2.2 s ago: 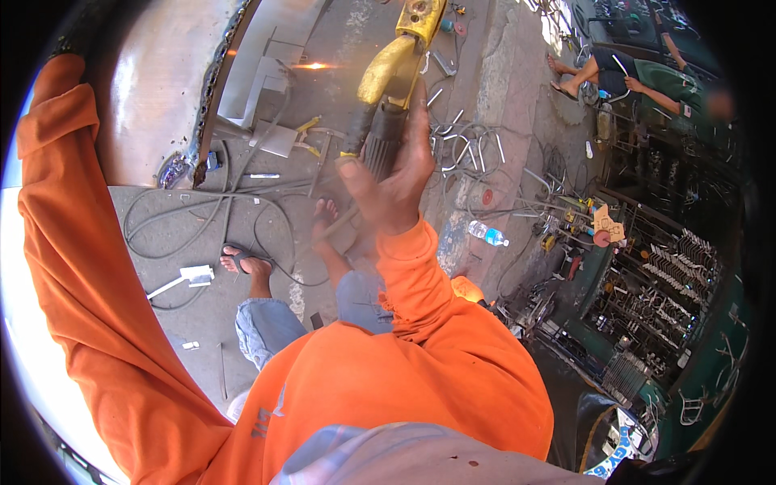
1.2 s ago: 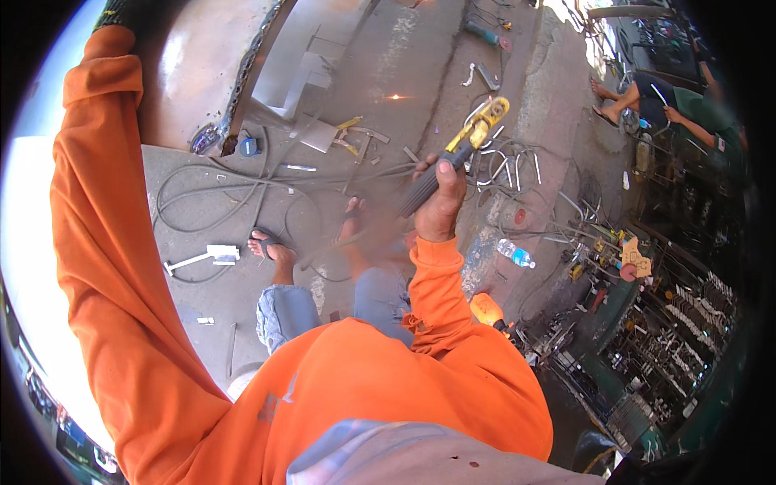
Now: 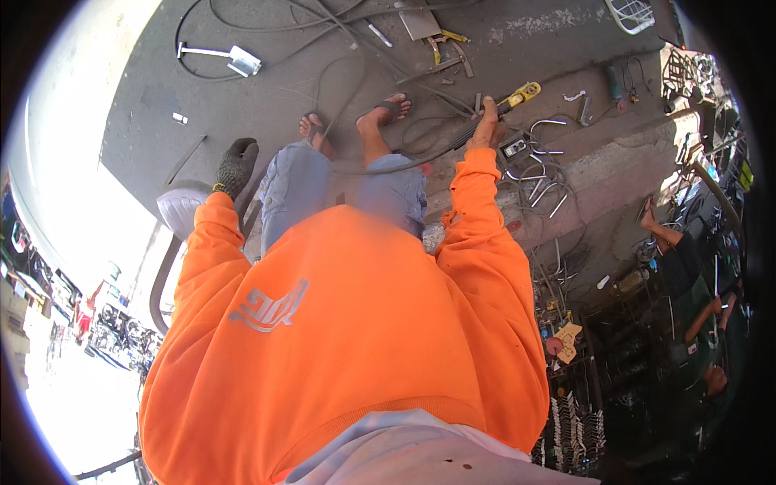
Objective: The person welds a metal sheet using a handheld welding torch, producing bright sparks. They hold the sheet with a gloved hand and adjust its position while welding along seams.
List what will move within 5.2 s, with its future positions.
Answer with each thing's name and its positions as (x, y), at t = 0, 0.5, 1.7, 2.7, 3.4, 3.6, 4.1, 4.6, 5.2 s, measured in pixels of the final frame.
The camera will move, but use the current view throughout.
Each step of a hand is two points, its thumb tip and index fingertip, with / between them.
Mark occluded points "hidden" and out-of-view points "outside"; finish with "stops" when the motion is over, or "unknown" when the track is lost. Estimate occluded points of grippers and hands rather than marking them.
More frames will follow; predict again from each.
yellow electrode holder: (503, 107) (439, 58) (489, 159) (495, 213) (512, 204) (518, 201) (532, 194) (506, 192) (472, 213)
left hand: (254, 147)/(253, 143) (250, 164)/(252, 163) unknown
right hand: (484, 100)/(487, 110) (403, 67)/(443, 58) (447, 160)/(449, 151) (478, 191)/(470, 189) (504, 165)/(496, 159) (505, 160)/(498, 154) (489, 155)/(482, 151) (503, 178)/(492, 168) (470, 204)/(458, 195)

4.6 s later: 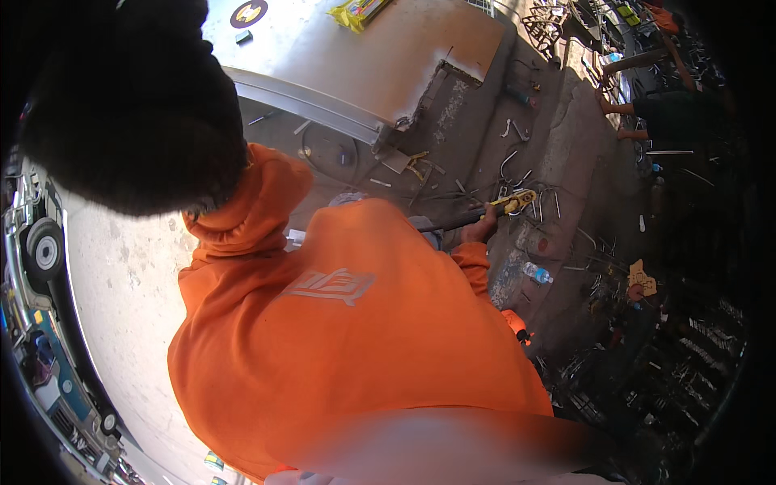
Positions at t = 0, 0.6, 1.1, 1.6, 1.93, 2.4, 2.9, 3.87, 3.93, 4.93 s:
yellow electrode holder: (495, 210) (488, 232) (484, 230) (487, 225) (487, 216) (486, 225) (479, 231) (494, 212) (493, 211) (532, 225)
yellow welding rod packet: (361, 10) (362, 18) (341, 66) (320, 69) stops
bunch of thin welding rods: hidden hidden hidden hidden hidden hidden (301, 76) (280, 114) (276, 119) (323, 159)
left hand: (55, 148)/(85, 59) (336, 22)/(339, 23) (329, 79)/(329, 71) (310, 92)/(298, 89) (314, 100)/(316, 104) (301, 61)/(306, 68) (314, 91)/(308, 93) (267, 119)/(274, 112) (242, 145)/(255, 134) (337, 180)/(347, 183)
right hand: (488, 204)/(481, 205) (484, 229)/(477, 230) (477, 229)/(472, 229) (480, 221)/(474, 222) (479, 213)/(474, 213) (477, 222)/(472, 221) (472, 226)/(468, 226) (482, 210)/(475, 213) (481, 207)/(475, 211) (537, 233)/(524, 218)

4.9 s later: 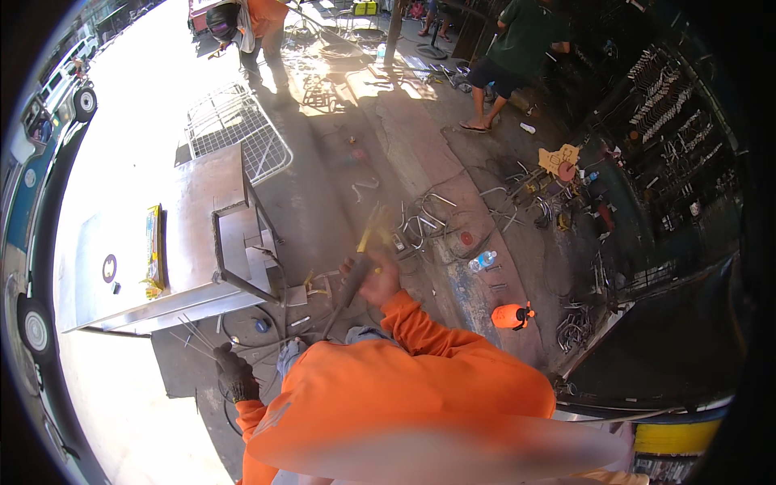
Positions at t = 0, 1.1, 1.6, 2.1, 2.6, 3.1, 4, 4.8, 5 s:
yellow electrode holder: (365, 252) (296, 287) (297, 279) (301, 270) (317, 249) (283, 270) (291, 268) (285, 266) (285, 266)
single welding electrode rod: hidden (243, 263) (248, 246) (224, 213) (278, 202) (252, 221) (256, 229) (248, 229) (247, 228)
bunch of thin welding rods: (198, 338) (229, 314) (233, 304) (186, 231) (150, 255) (182, 254) (170, 259) stops
left hand: (215, 346)/(226, 343) (187, 254)/(192, 244) (201, 248)/(204, 231) (211, 244)/(217, 239) (158, 258)/(160, 261) (183, 255)/(179, 250) (175, 263)/(171, 261) stops
right hand: (373, 254)/(356, 255) (320, 313)/(288, 298) (318, 309)/(289, 293) (309, 292)/(293, 275) (311, 283)/(320, 243) (260, 326)/(295, 265) (279, 330)/(294, 263) stops

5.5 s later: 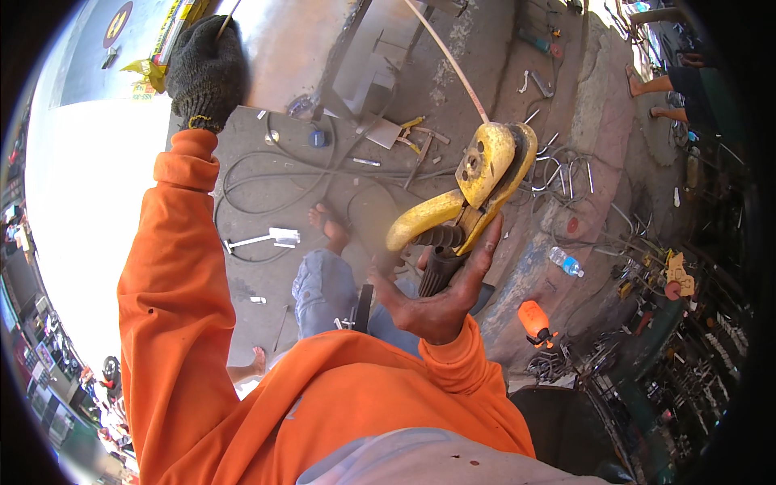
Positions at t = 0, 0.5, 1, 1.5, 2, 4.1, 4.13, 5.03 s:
yellow electrode holder: (473, 200) (481, 204) (494, 208) (497, 207) (489, 196) (487, 202) (487, 201) (479, 199)
single welding electrode rod: (451, 58) (439, 47) (440, 36) (444, 32) (443, 35) (453, 44) (453, 44) (446, 45)
right hand: (376, 275)/(492, 207) (385, 281)/(510, 214) (395, 288)/(523, 210) (390, 293)/(524, 210) (390, 292)/(520, 211) (387, 293)/(515, 214) (386, 294)/(513, 213) (382, 290)/(504, 211)

